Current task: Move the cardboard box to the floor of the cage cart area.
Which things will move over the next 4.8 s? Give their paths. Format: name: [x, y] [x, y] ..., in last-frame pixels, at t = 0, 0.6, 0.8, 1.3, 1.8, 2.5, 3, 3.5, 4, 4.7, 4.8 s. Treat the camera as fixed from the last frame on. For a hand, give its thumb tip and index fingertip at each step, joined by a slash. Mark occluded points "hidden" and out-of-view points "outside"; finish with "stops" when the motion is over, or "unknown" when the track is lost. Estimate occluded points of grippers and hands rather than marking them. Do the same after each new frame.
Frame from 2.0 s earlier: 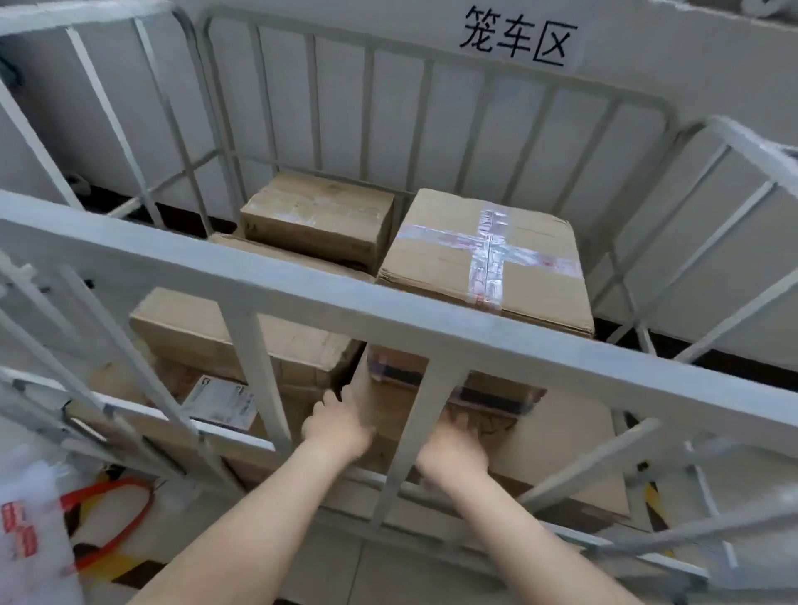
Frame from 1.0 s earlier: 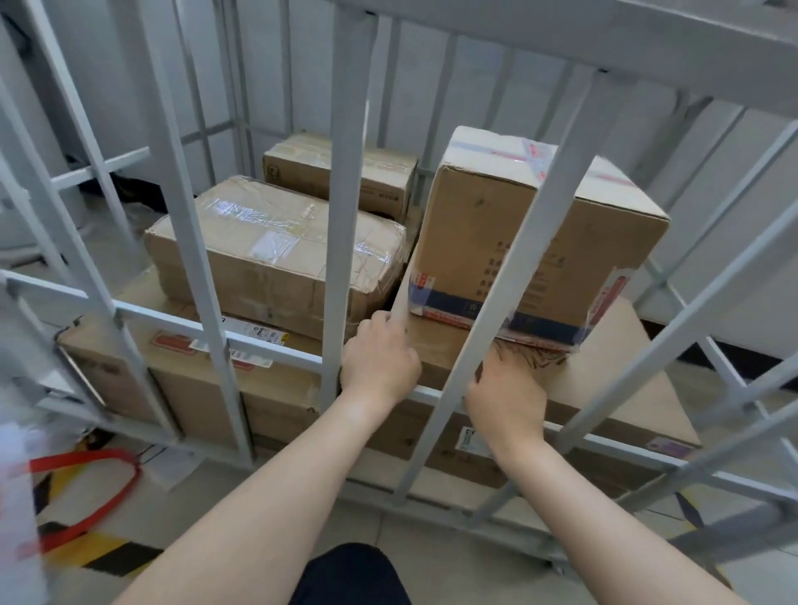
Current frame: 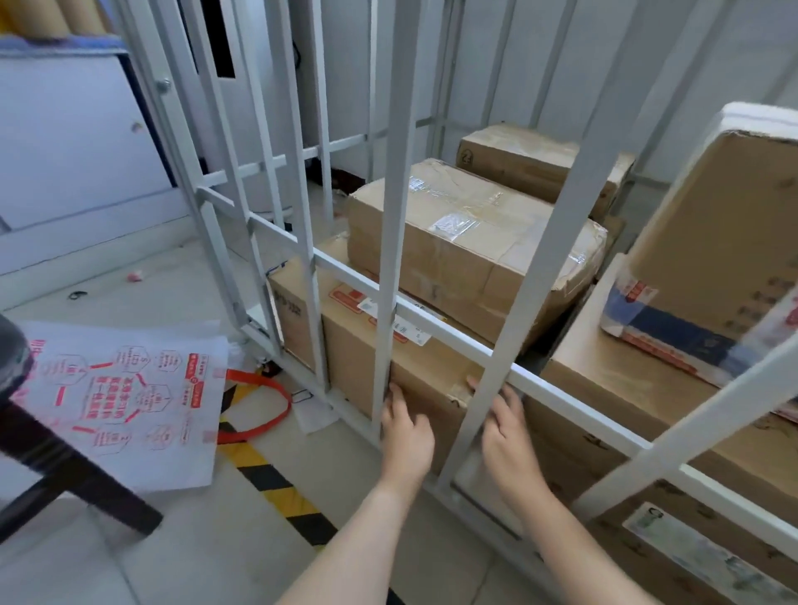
long cardboard box with red print and shipping label: [362, 355] [368, 339] [381, 336] [391, 337] [393, 330] [397, 328] [394, 327] [408, 327] [422, 330] [428, 338] [427, 341]
left hand: [418, 411]/[394, 381] [430, 409]/[417, 376] [432, 410]/[422, 373] [444, 404]/[447, 390] [459, 401]/[462, 394] [464, 365]/[438, 343] [425, 324]/[372, 324] [441, 320]/[394, 324] [463, 348]/[426, 321] [490, 390]/[467, 360] [480, 389]/[462, 361]
right hand: [481, 404]/[466, 378] [484, 393]/[469, 376] [481, 405]/[469, 374] [496, 421]/[498, 390] [506, 431]/[505, 403] [480, 368]/[492, 353] [493, 351]/[518, 355] [493, 362]/[532, 352] [517, 380]/[526, 364] [557, 401]/[563, 379] [556, 402]/[556, 382]

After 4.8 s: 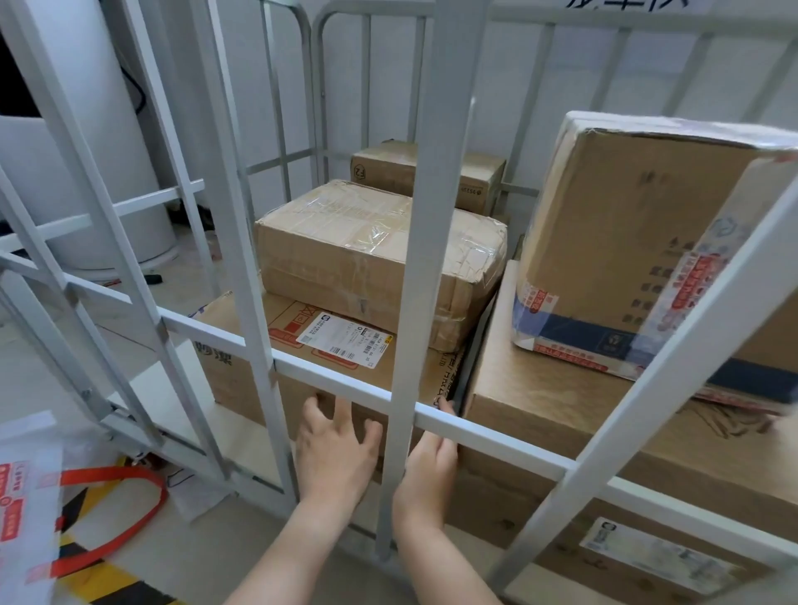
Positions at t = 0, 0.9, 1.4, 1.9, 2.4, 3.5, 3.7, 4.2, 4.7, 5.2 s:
long cardboard box with red print and shipping label: [324, 374] [301, 364] stops
large wide cardboard box with black calligraphy: [630, 455] [630, 455] [627, 470] [615, 457] [618, 453] [656, 449] stops
left hand: [366, 418]/[344, 391] [420, 504]/[394, 473] [469, 442]/[451, 417] [463, 432]/[436, 411] [476, 478]/[446, 441] [556, 514]/[562, 480] [619, 452]/[615, 433] [746, 285]/[655, 245] unknown
right hand: [437, 413]/[438, 391] outside outside outside outside outside/[790, 565] outside outside unknown

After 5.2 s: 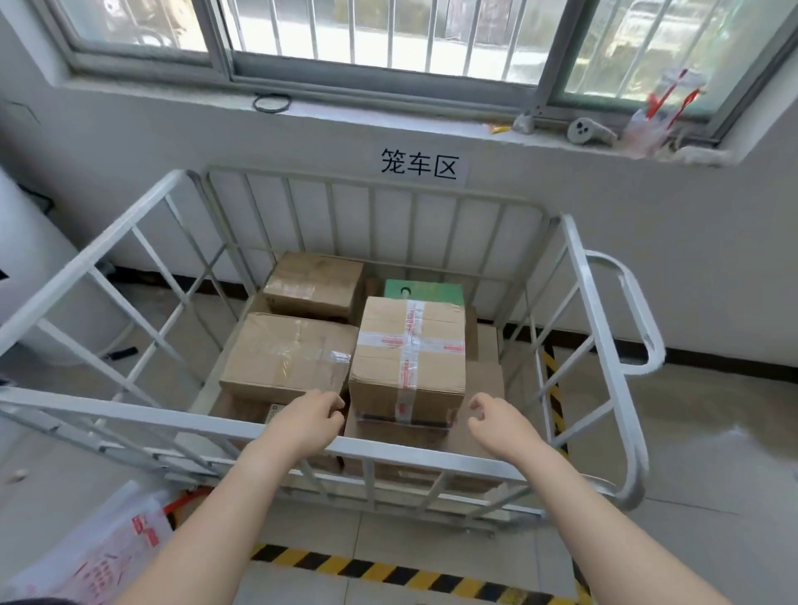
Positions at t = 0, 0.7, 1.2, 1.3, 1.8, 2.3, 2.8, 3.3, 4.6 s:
cube cardboard box with crossed tape and blue stripe: [409, 359] [411, 370] [412, 376] [416, 374] [431, 384] [445, 384] [445, 384] [445, 384] hidden
flat plain brown cardboard box: [262, 308] [262, 308] [262, 308] [262, 308] [262, 308] [262, 308] [287, 281] [295, 297] hidden
left hand: [338, 410]/[344, 400] [379, 354]/[361, 340] [406, 342]/[369, 320] [408, 332]/[366, 335] [436, 389]/[407, 372] [314, 297]/[319, 295] [253, 307]/[244, 305] [263, 310]/[254, 314] unknown
right hand: [473, 414]/[468, 404] [444, 360]/[469, 358] [442, 356]/[475, 342] [438, 361]/[475, 347] [474, 369]/[507, 362] [360, 299]/[374, 285] [359, 319]/[368, 315] [366, 334]/[370, 338] unknown

